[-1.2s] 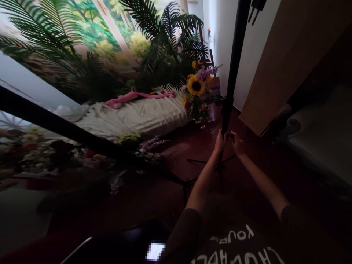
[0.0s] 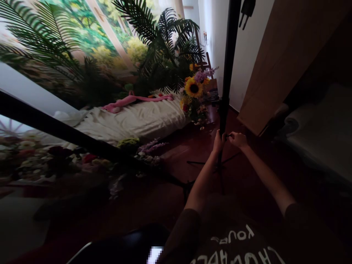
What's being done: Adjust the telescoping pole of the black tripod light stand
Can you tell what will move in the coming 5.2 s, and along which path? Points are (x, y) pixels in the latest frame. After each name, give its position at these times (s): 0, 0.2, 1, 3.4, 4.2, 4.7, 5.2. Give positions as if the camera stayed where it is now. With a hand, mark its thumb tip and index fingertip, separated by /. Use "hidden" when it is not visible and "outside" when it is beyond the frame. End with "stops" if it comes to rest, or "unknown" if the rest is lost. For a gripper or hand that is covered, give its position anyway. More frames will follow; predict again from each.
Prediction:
black tripod light stand: (99, 147) (99, 147) (99, 147) (99, 147) (86, 140) (84, 139) (87, 139)
left hand: (224, 133)/(223, 131) (225, 133)/(224, 131) (225, 133)/(223, 131) (139, 179)/(144, 173) (143, 164)/(148, 166) (144, 164)/(148, 164) (144, 164)/(146, 163)
right hand: (229, 137)/(229, 135) (230, 136)/(230, 137) (230, 133)/(230, 137) (190, 157)/(194, 158) (159, 163)/(167, 163) (158, 168)/(161, 167) (105, 163)/(108, 136)

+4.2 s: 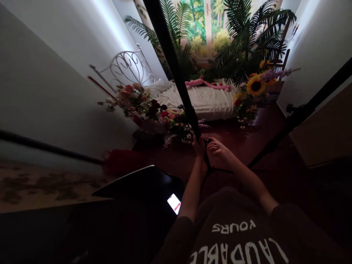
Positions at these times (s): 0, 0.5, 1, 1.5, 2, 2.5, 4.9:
black tripod light stand: (187, 103) (187, 102) (187, 102) (186, 102) (188, 106) (190, 107) (190, 109)
right hand: (209, 140)/(215, 143) (207, 143)/(210, 143) (190, 123)/(198, 105) (185, 119)/(188, 99) (191, 132)/(192, 117) (192, 133)/(193, 118) (212, 139)/(212, 148)

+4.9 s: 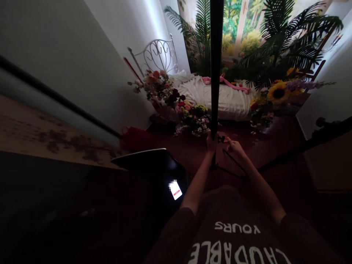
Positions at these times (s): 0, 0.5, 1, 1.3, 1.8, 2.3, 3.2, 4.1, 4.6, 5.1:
black tripod light stand: (327, 134) (327, 134) (332, 129) (331, 130) stops
left hand: (217, 132)/(215, 132) (218, 152)/(215, 149) (289, 158)/(287, 151) (292, 156)/(291, 151) stops
right hand: (226, 137)/(224, 146) (274, 160)/(271, 162) (305, 159)/(291, 166) (295, 159)/(295, 165) (294, 158)/(293, 164) (292, 161)/(292, 166) unknown

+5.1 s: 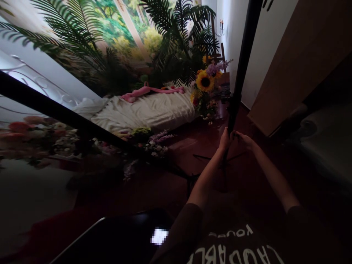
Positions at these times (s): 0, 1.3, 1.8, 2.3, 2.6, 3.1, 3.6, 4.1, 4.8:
left hand: (233, 132)/(232, 130) (233, 132)/(232, 130) (234, 132)/(231, 128) (235, 133)/(231, 126) (235, 134)/(228, 123) unknown

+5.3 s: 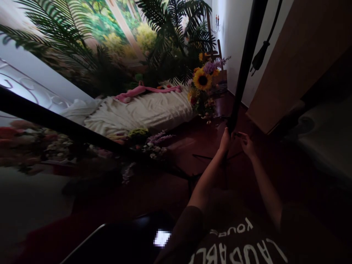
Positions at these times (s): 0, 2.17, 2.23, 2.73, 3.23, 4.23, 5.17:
black tripod light stand: (237, 104) (223, 117) stops
black tripod light stand: (101, 141) (101, 137) (98, 138) (99, 136) (101, 135) (92, 137) (101, 135)
left hand: (233, 132)/(231, 129) (152, 161)/(156, 161) (153, 161)/(156, 161) (152, 162)/(154, 160) (153, 161)/(154, 159) (116, 145)/(125, 142) (113, 145)/(125, 143)
right hand: (239, 139)/(239, 133) (178, 158)/(175, 166) (173, 158)/(169, 166) (166, 158)/(175, 160) (163, 165)/(171, 163) (163, 165)/(163, 157) (163, 157)/(169, 162)

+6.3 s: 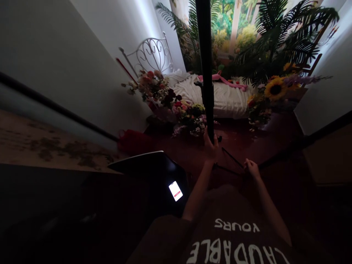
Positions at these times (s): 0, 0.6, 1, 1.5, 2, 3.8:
black tripod light stand: (325, 131) (325, 131) (326, 130) (327, 129) (326, 130) (333, 126)
left hand: (215, 135)/(209, 128) (259, 152)/(259, 148) unknown
right hand: (246, 158)/(245, 165) (297, 169)/(289, 170) (298, 159)/(300, 163) (297, 156)/(292, 160) (295, 155)/(296, 166) (304, 120)/(306, 125)

